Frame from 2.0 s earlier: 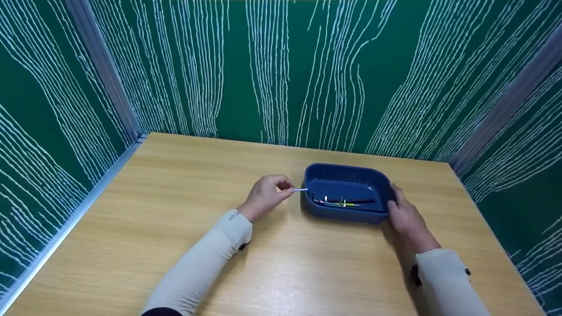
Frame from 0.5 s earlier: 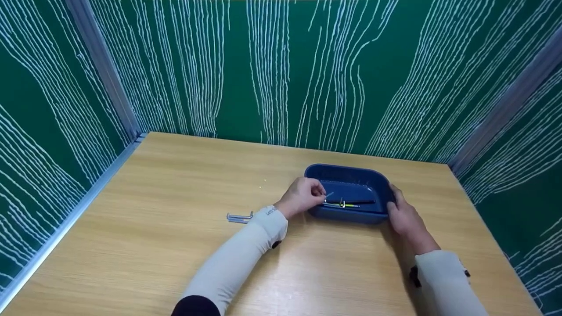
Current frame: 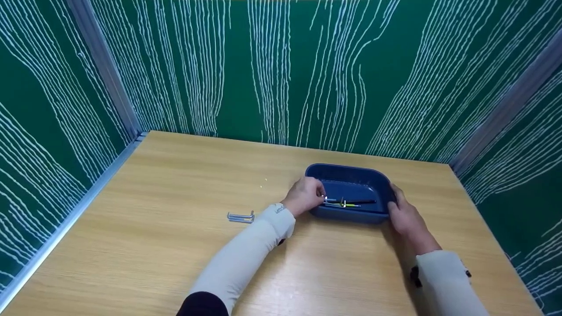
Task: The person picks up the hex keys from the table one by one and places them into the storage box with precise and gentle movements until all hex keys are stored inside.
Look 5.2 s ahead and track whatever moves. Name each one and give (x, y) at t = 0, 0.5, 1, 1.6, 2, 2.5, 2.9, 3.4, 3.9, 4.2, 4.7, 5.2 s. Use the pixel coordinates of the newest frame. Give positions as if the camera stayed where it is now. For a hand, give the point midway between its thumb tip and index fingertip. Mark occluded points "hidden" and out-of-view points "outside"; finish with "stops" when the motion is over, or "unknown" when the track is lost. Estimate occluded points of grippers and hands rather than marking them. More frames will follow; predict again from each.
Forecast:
left hand: (336, 196) (335, 195) (336, 195) (339, 196) (339, 191) (340, 189) (332, 183) (303, 182) (281, 194) (272, 201) (263, 213) (261, 215)

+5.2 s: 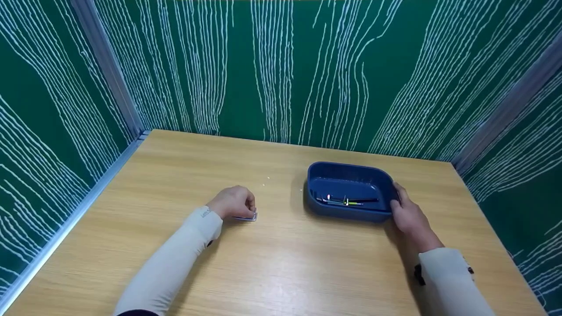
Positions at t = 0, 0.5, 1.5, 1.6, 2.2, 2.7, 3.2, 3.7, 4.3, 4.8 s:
silver hex key: (252, 212) (252, 210) (252, 199) (254, 197) (269, 192) (280, 189) (291, 189) (302, 191) (324, 196) (329, 197)
left hand: (264, 213) (264, 210) (262, 201) (264, 199) (280, 192) (293, 188) (304, 188) (315, 191) (333, 193) (339, 193)

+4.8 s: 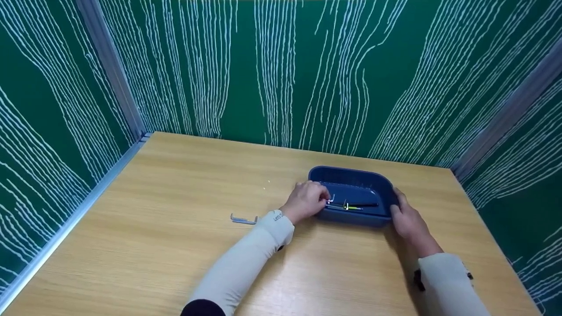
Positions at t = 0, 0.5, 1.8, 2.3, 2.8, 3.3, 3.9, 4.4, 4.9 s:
left hand: (339, 198) (345, 199) (342, 199) (341, 200) (346, 198) (348, 197) (312, 184) (275, 178) (253, 198)

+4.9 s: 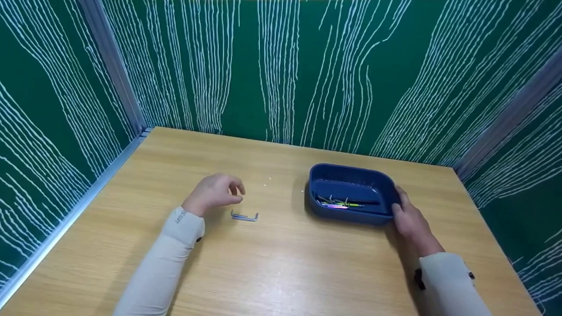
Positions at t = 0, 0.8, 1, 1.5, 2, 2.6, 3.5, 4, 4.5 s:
silver hex key: (240, 215) (240, 216) (240, 216) (239, 213) (244, 203) (257, 194) (292, 190) (309, 190) (324, 190)
left hand: (254, 195) (246, 214) (246, 214) (244, 213) (252, 203) (264, 195) (299, 191) (316, 190) (331, 190)

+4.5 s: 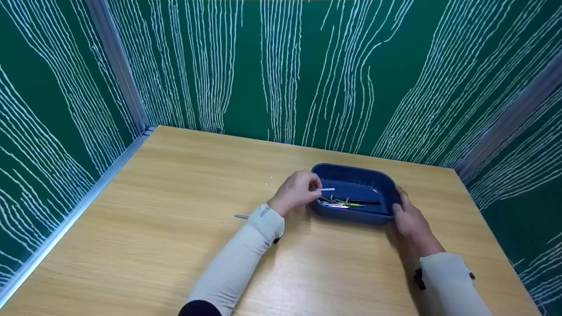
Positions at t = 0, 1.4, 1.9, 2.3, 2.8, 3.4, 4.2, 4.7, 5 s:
silver hex key: (325, 190) (337, 198) (336, 202) (336, 202) (337, 202) (337, 203) (339, 203) hidden hidden
left hand: (331, 190) (343, 196) (338, 192) (339, 190) (339, 191) (340, 191) (347, 192) (352, 186) (338, 184)

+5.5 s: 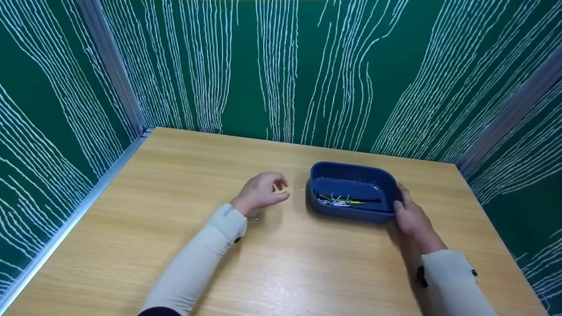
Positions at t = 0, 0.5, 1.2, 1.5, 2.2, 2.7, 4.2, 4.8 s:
silver hex key: (253, 219) (252, 218) (252, 218) (252, 218) (251, 217) (252, 215) (273, 201) (278, 199)
left hand: (300, 191) (272, 212) (261, 217) (259, 217) (259, 218) (263, 216) (283, 203) (288, 200)

